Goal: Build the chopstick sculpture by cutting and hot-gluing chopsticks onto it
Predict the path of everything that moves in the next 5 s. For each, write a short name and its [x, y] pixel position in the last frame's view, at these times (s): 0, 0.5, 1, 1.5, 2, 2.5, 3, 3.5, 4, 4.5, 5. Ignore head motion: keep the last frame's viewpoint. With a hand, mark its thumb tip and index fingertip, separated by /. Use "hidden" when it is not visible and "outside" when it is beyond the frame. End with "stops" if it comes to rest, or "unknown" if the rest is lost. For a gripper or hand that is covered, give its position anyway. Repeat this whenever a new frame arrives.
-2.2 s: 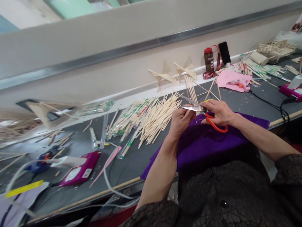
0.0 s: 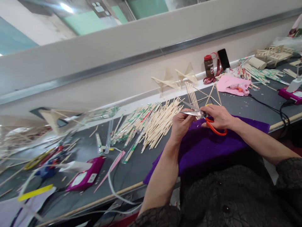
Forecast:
scissors with red and yellow handles: [205, 117] [206, 117] [206, 117] [208, 114] [210, 104] [245, 98] [240, 101] [244, 100] stops
single wooden chopstick: hidden hidden hidden hidden hidden hidden [180, 122] [182, 120] [190, 111] [177, 105] [173, 106]
left hand: [197, 113]/[195, 114] [196, 115]/[197, 118] [197, 113]/[196, 121] [198, 114]/[194, 115] [193, 110]/[192, 111] [195, 111]/[195, 112] [172, 100]/[178, 102] [171, 101]/[175, 103] [191, 108]/[192, 106] [182, 104]/[183, 105] [175, 100]/[176, 103]
right hand: [202, 125]/[199, 111] [201, 128]/[198, 112] [202, 128]/[199, 113] [202, 120]/[203, 112] [205, 114]/[205, 101] [244, 100]/[247, 92] [234, 102]/[233, 99] [189, 126]/[186, 127] [192, 119]/[195, 122] [190, 121]/[195, 123] [221, 112]/[218, 116]

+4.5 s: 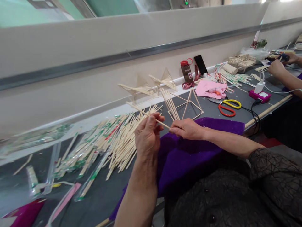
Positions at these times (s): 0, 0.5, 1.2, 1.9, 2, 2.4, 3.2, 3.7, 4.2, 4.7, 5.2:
single wooden chopstick: [150, 117] [146, 118] [158, 118] [162, 120] [162, 120] [163, 120] [168, 122] stops
pink hot glue gun: [216, 92] [216, 92] [216, 92] [220, 81] [220, 79] [222, 62] [179, 87] [183, 93] stops
left hand: [156, 115]/[158, 116] [147, 111]/[149, 114] [161, 114]/[162, 115] [164, 116]/[166, 117] [165, 117]/[166, 117] [166, 117]/[167, 117] [169, 119]/[174, 119] [172, 120]/[177, 118] stops
right hand: [168, 131]/[174, 134] [201, 118]/[198, 122] [223, 108]/[225, 107] unknown

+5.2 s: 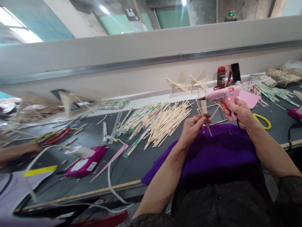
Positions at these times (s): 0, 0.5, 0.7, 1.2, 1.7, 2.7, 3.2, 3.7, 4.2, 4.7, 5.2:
single wooden chopstick: [204, 118] [204, 118] [204, 118] [187, 108] [170, 105] [171, 105] stops
pink hot glue gun: [226, 96] [226, 96] [226, 96] [229, 95] [221, 104] [220, 107] stops
left hand: [206, 118]/[211, 119] [206, 118]/[211, 119] [207, 117]/[210, 121] [192, 107]/[194, 107] [167, 100]/[172, 100] [170, 101]/[176, 99] stops
right hand: [226, 105]/[227, 108] [226, 104]/[227, 108] [226, 105]/[226, 108] [230, 106]/[223, 106] [220, 113]/[218, 117] [220, 112]/[228, 121] [220, 112]/[228, 121] [220, 114]/[229, 123] [220, 114]/[229, 124] [221, 114]/[229, 124] [220, 114]/[225, 123]

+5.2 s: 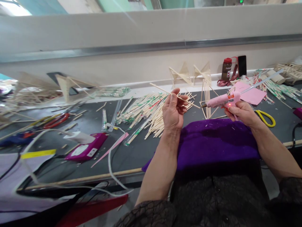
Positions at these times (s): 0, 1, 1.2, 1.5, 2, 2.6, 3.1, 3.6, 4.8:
single wooden chopstick: [175, 95] [176, 95] [173, 95] [173, 95] [174, 94] [193, 74] [220, 61] [216, 70] [218, 92]
pink hot glue gun: [227, 100] [227, 101] [228, 99] [234, 92] [243, 88] [266, 86] [255, 95] hidden hidden
left hand: [174, 90]/[179, 90] [175, 90]/[180, 91] [173, 89]/[178, 90] [174, 88]/[178, 90] [176, 89]/[179, 90] [196, 70]/[199, 74] [226, 60]/[227, 65] [221, 70]/[222, 77] [205, 91]/[205, 87]
right hand: [225, 108]/[229, 117] [226, 108]/[233, 120] [231, 104]/[227, 111] [240, 110]/[231, 100] [240, 114]/[236, 95] [261, 87]/[262, 89] [256, 97]/[259, 98] [217, 63]/[217, 68] [207, 86]/[210, 84]

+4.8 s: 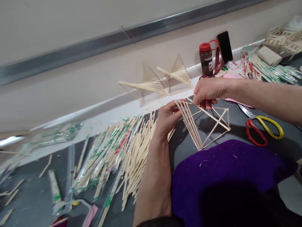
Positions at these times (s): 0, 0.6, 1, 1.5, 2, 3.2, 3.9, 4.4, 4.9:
single wooden chopstick: [208, 114] [204, 120] [204, 120] [204, 121] [203, 122] [202, 122] [202, 122] [201, 123] [200, 120]
left hand: [189, 111]/[187, 102] [188, 107]/[188, 105] [188, 106]/[188, 105] [188, 106]/[187, 103] [187, 106]/[187, 104] [187, 105]/[188, 104] stops
right hand: [190, 108]/[194, 104] [192, 110]/[196, 110] [192, 113]/[196, 111] [193, 113]/[196, 112] [193, 113]/[196, 112] [193, 113]/[196, 114] [195, 113]/[197, 113] [194, 114]/[196, 115] [197, 89]/[198, 91]

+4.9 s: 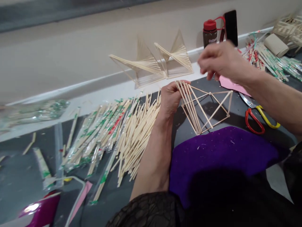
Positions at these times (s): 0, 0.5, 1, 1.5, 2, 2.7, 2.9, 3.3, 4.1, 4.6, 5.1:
right hand: [200, 67]/[202, 70] [215, 128]/[217, 131] [207, 129]/[211, 132] [204, 128]/[208, 132] [204, 130]/[208, 132] [203, 130]/[205, 134] [203, 130]/[205, 134] [203, 130]/[203, 134] [203, 129]/[201, 131] stops

